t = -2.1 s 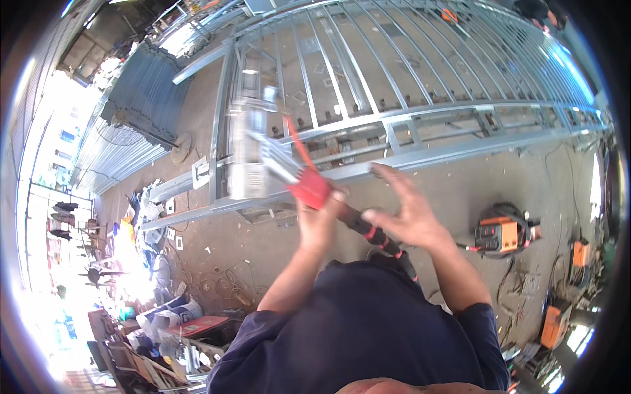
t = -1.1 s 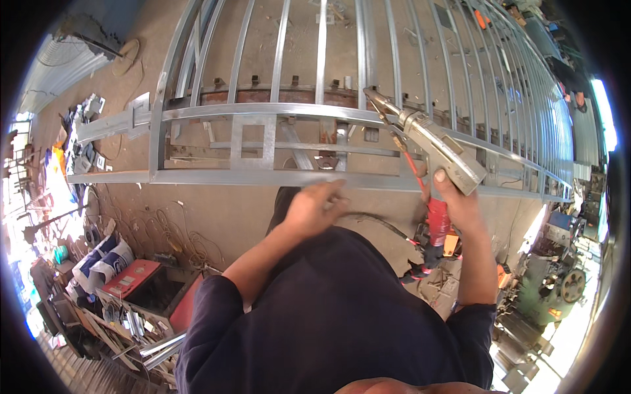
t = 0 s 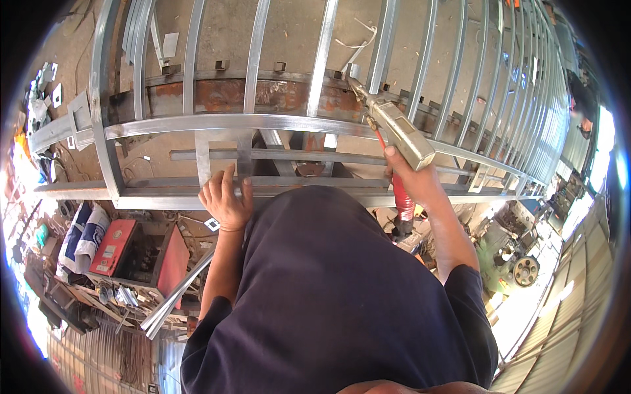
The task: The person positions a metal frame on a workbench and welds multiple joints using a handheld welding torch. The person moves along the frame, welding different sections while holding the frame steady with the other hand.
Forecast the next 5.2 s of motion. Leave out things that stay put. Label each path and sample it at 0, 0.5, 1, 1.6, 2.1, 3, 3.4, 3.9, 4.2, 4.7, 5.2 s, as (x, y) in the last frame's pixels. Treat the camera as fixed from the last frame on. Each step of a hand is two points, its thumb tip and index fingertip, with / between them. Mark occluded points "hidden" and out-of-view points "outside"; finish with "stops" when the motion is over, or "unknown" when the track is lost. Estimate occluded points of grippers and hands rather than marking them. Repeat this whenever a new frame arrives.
silver welding torch with red handle: (397, 136) (387, 140) (381, 143) (379, 145) (368, 151) (431, 141) (549, 109) (252, 55) (198, 56) (185, 74) (186, 87)
right hand: (386, 148)/(390, 142) (371, 160)/(389, 125) (369, 164)/(387, 124) (367, 168)/(385, 125) (367, 171)/(379, 130) (449, 168)/(417, 154) (569, 167)/(544, 129) (248, 71)/(266, 63) (193, 66)/(215, 76) (178, 91)/(197, 90) (180, 116)/(193, 99)

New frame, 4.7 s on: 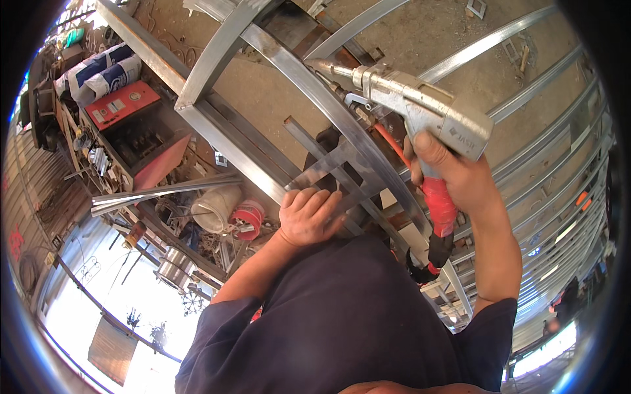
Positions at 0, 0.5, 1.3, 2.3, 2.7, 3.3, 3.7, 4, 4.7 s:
silver welding torch with red handle: (424, 116) (413, 130) (419, 126) (431, 121) (428, 121) (424, 120) (424, 122) stops
right hand: (414, 135)/(406, 130) (394, 160)/(394, 134) (408, 153)/(405, 140) (427, 150)/(419, 133) (423, 147)/(416, 140) (417, 149)/(411, 138) (417, 149)/(410, 138) (415, 151)/(410, 140) (416, 157)/(410, 142)

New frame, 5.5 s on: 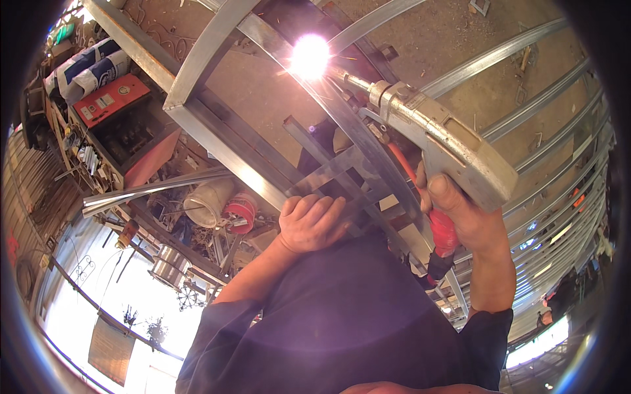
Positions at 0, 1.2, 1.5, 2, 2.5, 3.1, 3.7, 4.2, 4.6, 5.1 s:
silver welding torch with red handle: (442, 143) (444, 145) (447, 147) (446, 142) (445, 143) (457, 146) (441, 142) (441, 142) (466, 157) (466, 198)
right hand: (430, 180)/(423, 155) (434, 183)/(426, 158) (439, 187)/(430, 161) (438, 181)/(428, 150) (433, 181)/(426, 149) (450, 184)/(438, 160) (427, 179)/(421, 143) (428, 178)/(421, 147) (458, 195)/(450, 163) (462, 227)/(455, 203)

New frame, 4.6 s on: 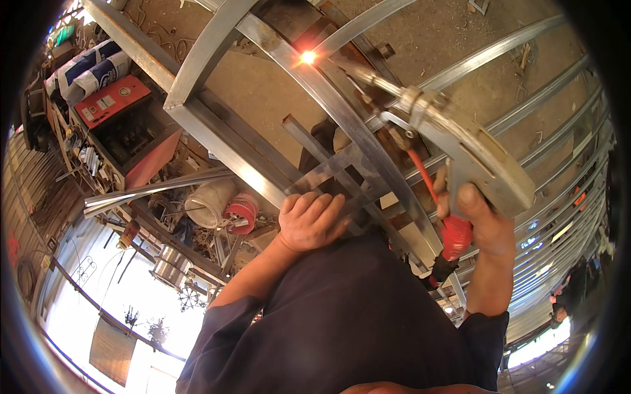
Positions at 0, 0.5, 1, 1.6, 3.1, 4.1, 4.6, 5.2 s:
silver welding torch with red handle: (465, 153) (466, 194) (465, 195) (467, 197) (472, 233) (473, 235) (488, 248) (473, 253)
left hand: (342, 218)/(342, 195) (339, 214)/(339, 193) (337, 214)/(339, 193) (337, 213)/(339, 193) (335, 203)/(335, 184) (333, 200)/(333, 184) (333, 199)/(332, 182) (331, 196)/(330, 178)
right hand: (457, 190)/(449, 159) (463, 224)/(455, 200) (459, 226)/(452, 196) (460, 231)/(452, 195) (467, 257)/(460, 230) (466, 257)/(461, 234) (480, 270)/(475, 245) (457, 274)/(461, 259)

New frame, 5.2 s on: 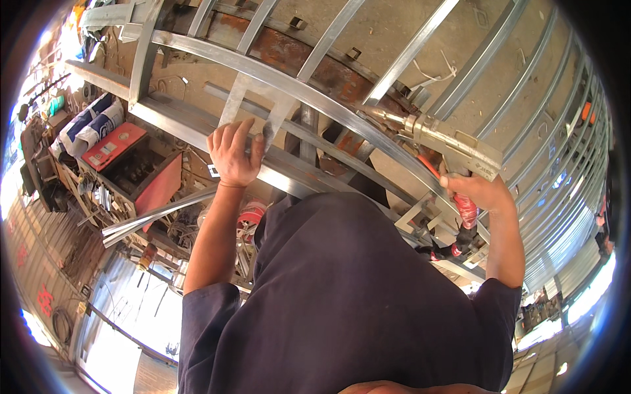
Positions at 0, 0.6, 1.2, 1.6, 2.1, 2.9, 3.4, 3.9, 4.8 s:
silver welding torch with red handle: (452, 150) (460, 106) (418, 97) (416, 98) (420, 100) (460, 143) (459, 144) (461, 147) (486, 182)
left hand: (260, 135)/(252, 118) (257, 136)/(248, 118) (258, 138)/(248, 119) (258, 137)/(248, 120) (258, 137)/(248, 119) (256, 136)/(246, 119) (256, 136)/(246, 119) (255, 135)/(245, 118) (204, 125)/(175, 137)
right hand: (442, 183)/(442, 166) (462, 150)/(459, 126) (417, 135)/(416, 119) (413, 133)/(412, 116) (419, 136)/(417, 118) (456, 178)/(451, 154) (456, 178)/(449, 147) (456, 179)/(453, 157) (480, 213)/(478, 186)

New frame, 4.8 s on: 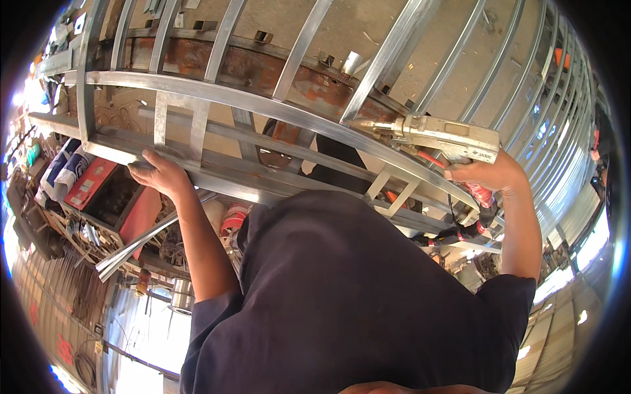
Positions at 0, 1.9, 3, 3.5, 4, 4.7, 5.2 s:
silver welding torch with red handle: (450, 141) (469, 154) (473, 167) (474, 168) (484, 174) (486, 180) (486, 179)
left hand: (147, 147)/(127, 165) (142, 142)/(128, 167) (150, 144)/(132, 168) (184, 161)/(165, 180) (205, 164)/(185, 181) (213, 159)/(194, 178) (213, 160)/(193, 181)
right hand: (449, 178)/(442, 147) (468, 190)/(460, 166) (470, 197)/(462, 171) (470, 198)/(462, 167) (480, 203)/(475, 183) (484, 208)/(478, 187) (484, 206)/(477, 184)

